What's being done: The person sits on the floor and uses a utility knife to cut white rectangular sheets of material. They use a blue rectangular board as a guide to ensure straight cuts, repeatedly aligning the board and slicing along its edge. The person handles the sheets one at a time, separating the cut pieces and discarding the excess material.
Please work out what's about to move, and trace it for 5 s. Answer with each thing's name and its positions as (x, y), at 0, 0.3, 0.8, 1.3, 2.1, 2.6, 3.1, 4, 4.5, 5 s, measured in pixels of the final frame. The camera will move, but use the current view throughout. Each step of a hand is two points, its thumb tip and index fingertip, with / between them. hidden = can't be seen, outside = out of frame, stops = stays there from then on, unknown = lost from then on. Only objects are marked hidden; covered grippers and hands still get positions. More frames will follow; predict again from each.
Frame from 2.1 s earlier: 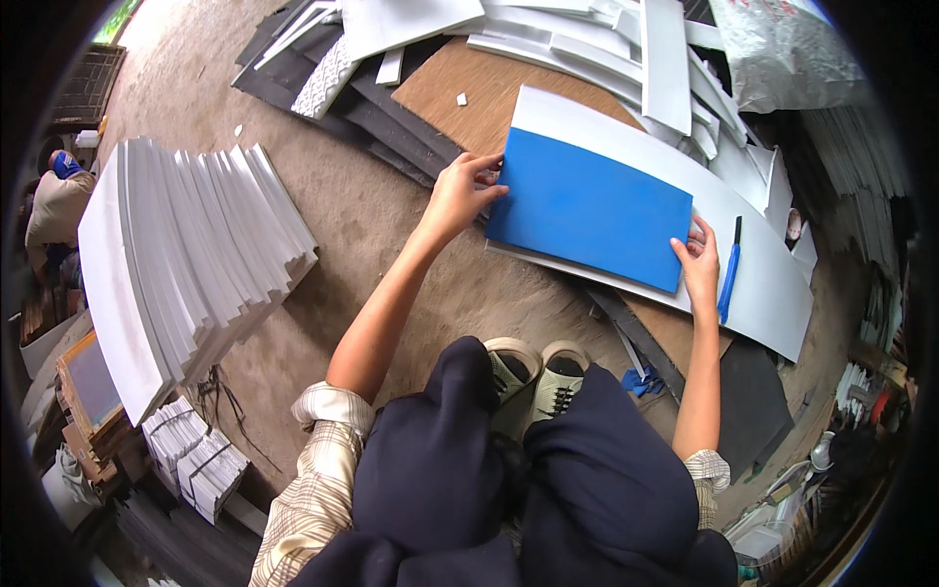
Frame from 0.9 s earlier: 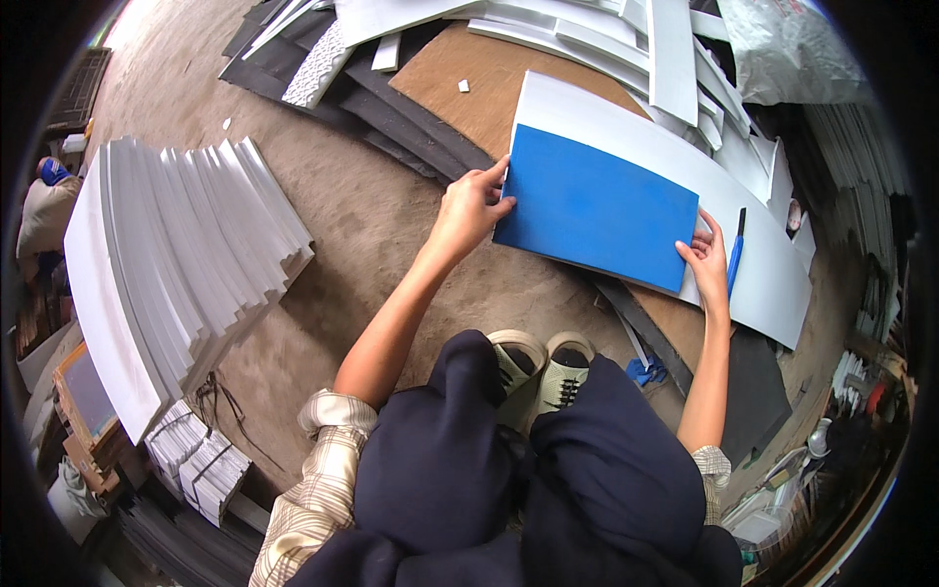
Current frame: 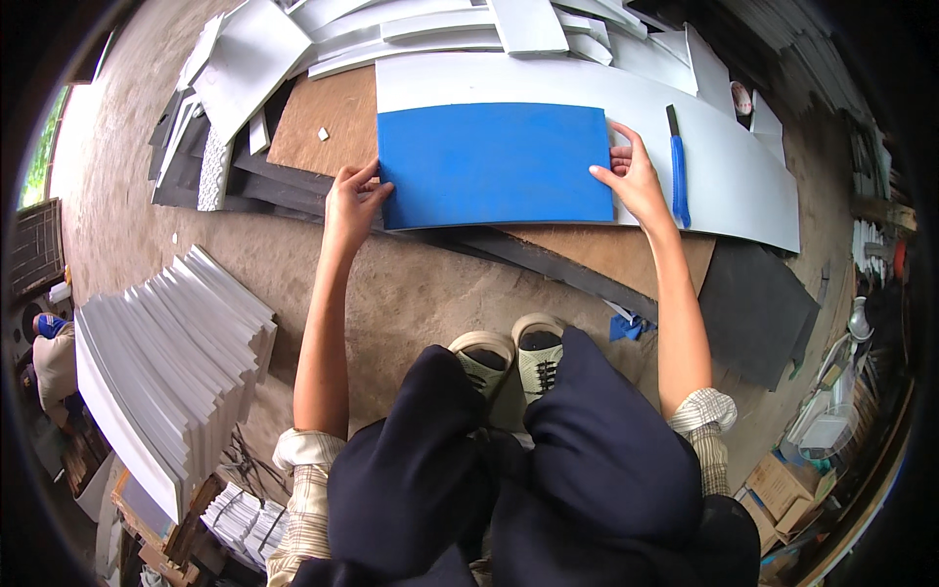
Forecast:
blue rectangular board: (494, 163) (495, 164) (496, 168) (493, 176) (494, 176) (493, 180) stops
blue utility knife: (678, 169) (678, 169) (678, 169) (678, 169) (669, 181) (637, 186) (596, 172) (604, 266) (603, 285) (593, 189)
left hand: (390, 187)/(379, 157) (387, 187)/(376, 159) (390, 194)/(372, 163) (520, 240)/(545, 199) (562, 240)/(586, 177) (566, 241)/(578, 164) (567, 240)/(581, 161) (567, 237)/(581, 160) (564, 239)/(578, 158) (566, 246)/(580, 162)
right hand: (591, 170)/(613, 127) (589, 173)/(608, 127) (587, 177)/(607, 127) (594, 179)/(615, 143) (677, 169)/(657, 203) (634, 182)/(624, 185) (597, 156)/(607, 146) (599, 229)/(597, 222) (597, 256)/(603, 250) (583, 147)/(590, 147)

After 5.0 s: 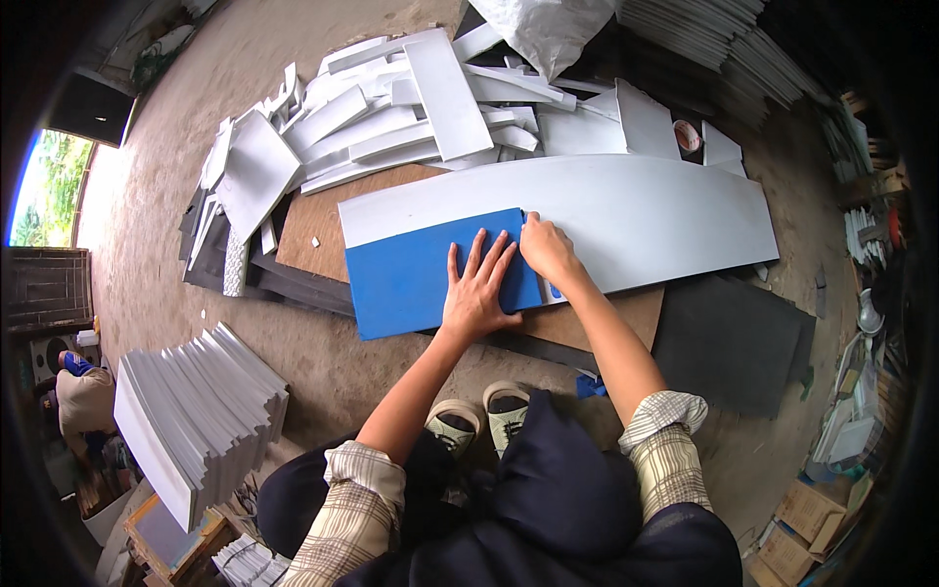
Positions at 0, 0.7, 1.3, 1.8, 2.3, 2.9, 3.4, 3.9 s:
blue rectangular board: (440, 273) (447, 276) (446, 266) (436, 226) (437, 225) (438, 235) stops
blue utility knife: (541, 264) (563, 341) (555, 276) (542, 231) (545, 183) (553, 255) stops
left hand: (517, 318)/(515, 244) (520, 313)/(520, 244) (383, 292)/(342, 290) (372, 258)/(337, 254) (368, 258)/(338, 249) (359, 274)/(338, 260) stops
right hand: (526, 229)/(536, 226) (551, 309)/(555, 313) (536, 271)/(553, 259) (523, 229)/(537, 217) (527, 178)/(532, 160) (528, 255)/(539, 243) stops

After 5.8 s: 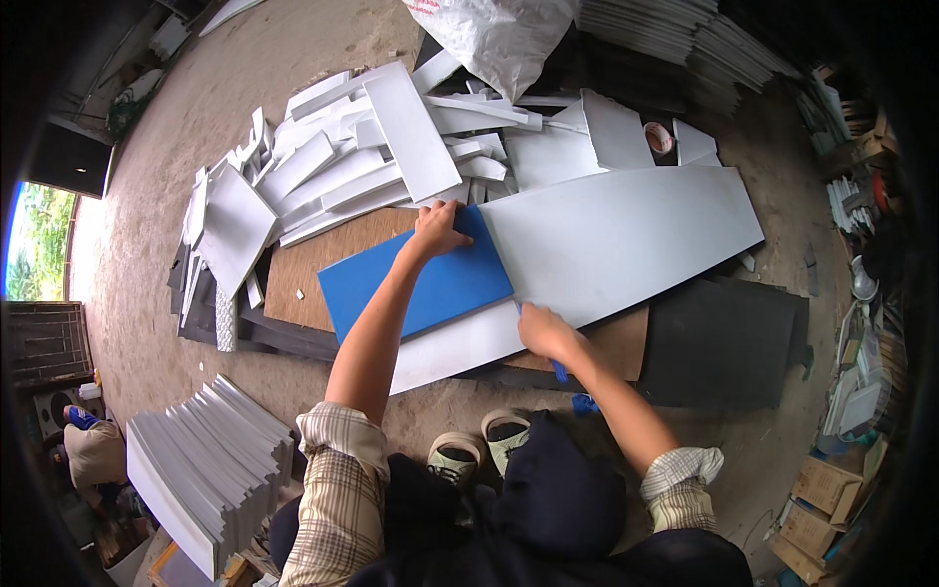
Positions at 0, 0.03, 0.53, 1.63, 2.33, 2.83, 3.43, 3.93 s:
blue rectangular board: (420, 279) (420, 279) (418, 270) (293, 237) stops
blue utility knife: (543, 343) (547, 350) (572, 352) (570, 267) (621, 279) (576, 351) (565, 377) (549, 345)
left hand: (468, 246)/(461, 205) (468, 246)/(461, 205) (506, 302)/(517, 278) (469, 244)/(462, 200) (478, 274)/(480, 242) (506, 306)/(505, 289) (510, 313)/(514, 295) (498, 313)/(507, 297)
right hand: (526, 318)/(532, 323) (529, 325)/(534, 328) (551, 342)/(567, 346) (562, 273)/(560, 239) (621, 299)/(614, 295) (570, 372)/(583, 363) (557, 383)/(570, 378) (541, 358)/(559, 351)

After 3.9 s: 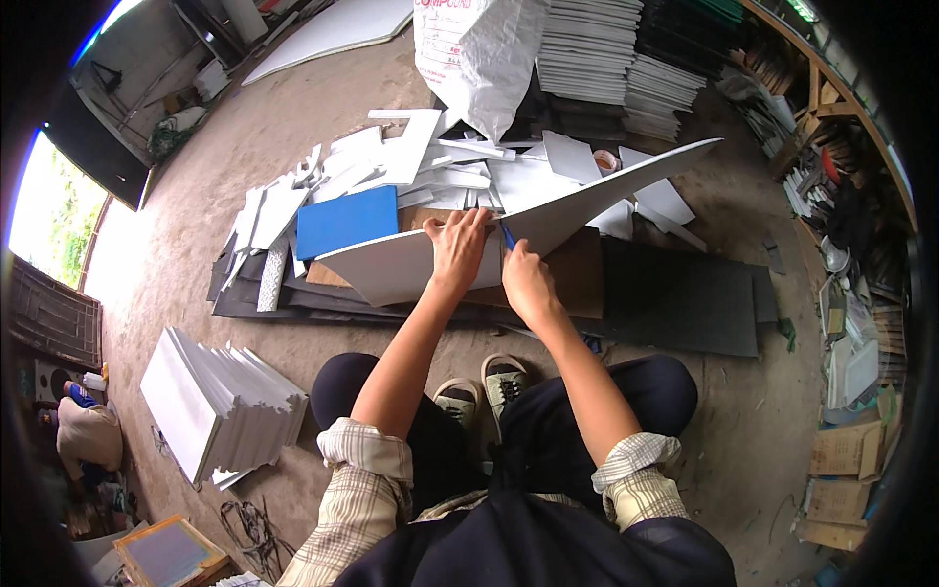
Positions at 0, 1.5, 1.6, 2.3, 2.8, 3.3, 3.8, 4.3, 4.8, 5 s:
blue rectangular board: (346, 220) (346, 220) (346, 220) (346, 220) (346, 220) (346, 220) (321, 207) (320, 221) (387, 255) (387, 258)
blue utility knife: (514, 249) (507, 261) (504, 255) (504, 294) (527, 277) (440, 230) (423, 226) (465, 226) (435, 236) (435, 236)
long white sheet: (528, 238) (522, 238) (524, 238) (519, 235) (571, 186) stops
short white sheet piece: hidden hidden hidden hidden (423, 241) (407, 246) (405, 250) (412, 299) stops
left hand: (479, 229)/(483, 217) (497, 227)/(486, 220) (500, 227)/(490, 219) (499, 226)/(486, 214) (447, 219)/(425, 181) (333, 263)/(306, 263) (281, 237)/(279, 238) (275, 277)/(274, 277) (339, 300)/(333, 294) (336, 300)/(333, 292)
right hand: (508, 255)/(522, 258) (508, 276)/(515, 281) (503, 265)/(513, 271) (511, 298)/(518, 297) (530, 294)/(541, 301) (465, 264)/(477, 258) (454, 268)/(467, 254) (492, 244)/(505, 242) (461, 251)/(468, 239) (465, 256)/(470, 245)

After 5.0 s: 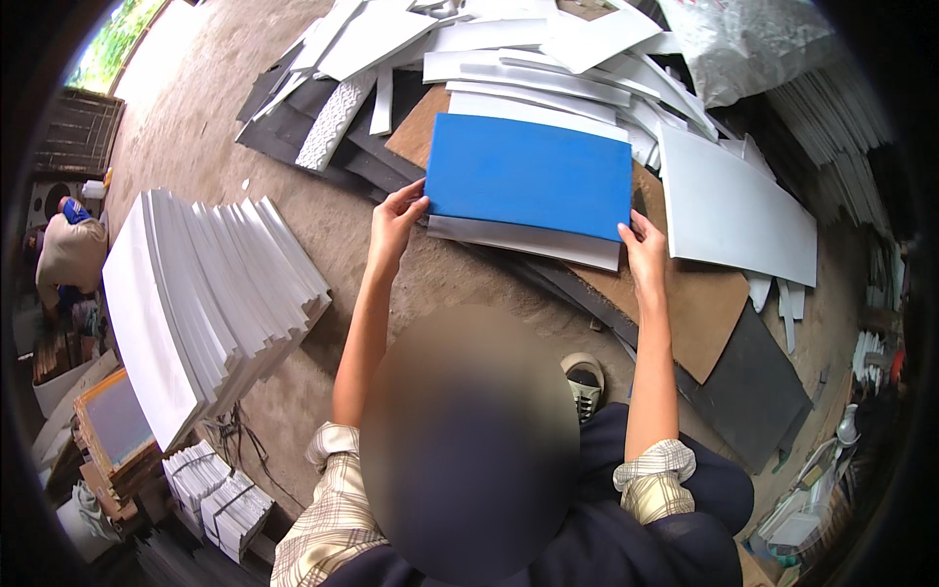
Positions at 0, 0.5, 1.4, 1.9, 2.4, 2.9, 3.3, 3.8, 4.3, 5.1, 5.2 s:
blue rectangular board: (530, 175) (533, 197) (536, 201) (534, 202) (531, 203) (546, 174) (544, 194) (512, 190) (516, 206) stops
blue utility knife: (648, 226) (648, 226) (648, 226) (648, 226) (648, 226) (648, 226) (648, 226) (648, 226) (656, 238) (605, 215) (602, 217)
short white sheet piece: (525, 235) (525, 235) (542, 137) (540, 136) (538, 134) (555, 110) (551, 163) (606, 169) (591, 205) (594, 179) (594, 179)
left hand: (428, 198)/(427, 181) (435, 219)/(433, 198) (431, 223)/(429, 201) (430, 226)/(428, 203) (431, 230)/(424, 202) (439, 193)/(435, 162) (439, 196)/(438, 173) (463, 170)/(462, 170) (484, 179)/(461, 161) (480, 187)/(482, 155) (493, 192)/(489, 157)
right hand: (620, 225)/(629, 211) (622, 248)/(632, 233) (616, 254)/(628, 237) (612, 254)/(624, 237) (606, 250)/(622, 229) (623, 218)/(641, 196) (619, 227)/(634, 211) (568, 290)/(568, 289) (660, 259)/(663, 253) (606, 210)/(596, 229) (602, 215)/(592, 225)

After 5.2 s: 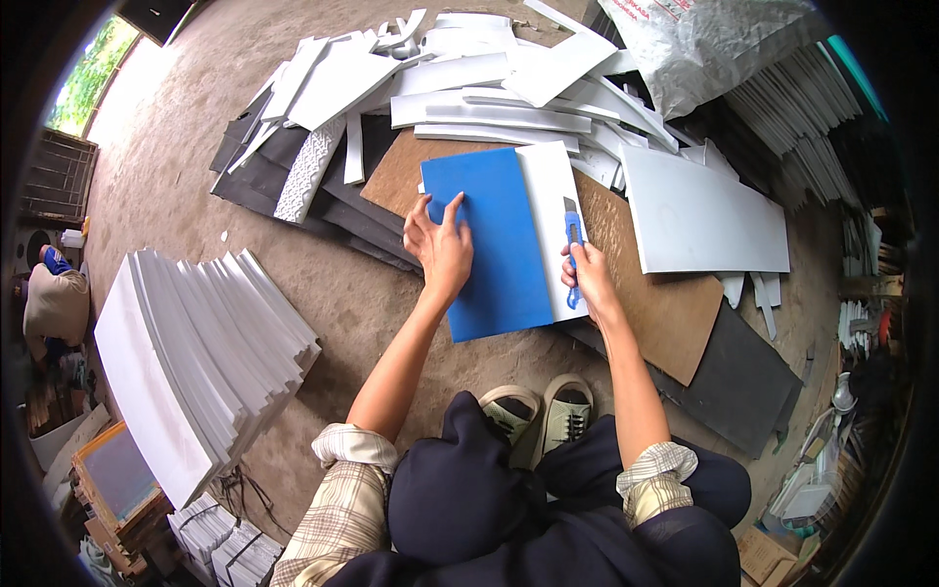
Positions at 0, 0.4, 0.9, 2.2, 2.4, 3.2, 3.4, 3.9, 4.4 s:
blue rectangular board: (489, 242) (488, 241) (485, 242) (484, 212) (480, 211) (487, 213) stops
blue utility knife: (572, 249) (556, 206) (536, 192) (575, 297) (572, 300) (592, 340) (578, 217) (535, 170) (555, 224)
left hand: (465, 231)/(458, 198) (508, 288)/(501, 201) (515, 293)/(505, 203) (522, 307)/(526, 235) (519, 304)/(524, 232) (521, 280)/(517, 212) (507, 253)/(504, 183) (507, 264)/(504, 182) (512, 260)/(515, 179)
right hand: (571, 242)/(563, 253) (543, 193)/(550, 193) (522, 167)/(529, 173) (555, 266)/(554, 275) (552, 273)/(551, 278) (566, 297)/(574, 298) (556, 191)/(563, 196) (514, 146)/(520, 154) (537, 216)/(540, 226)

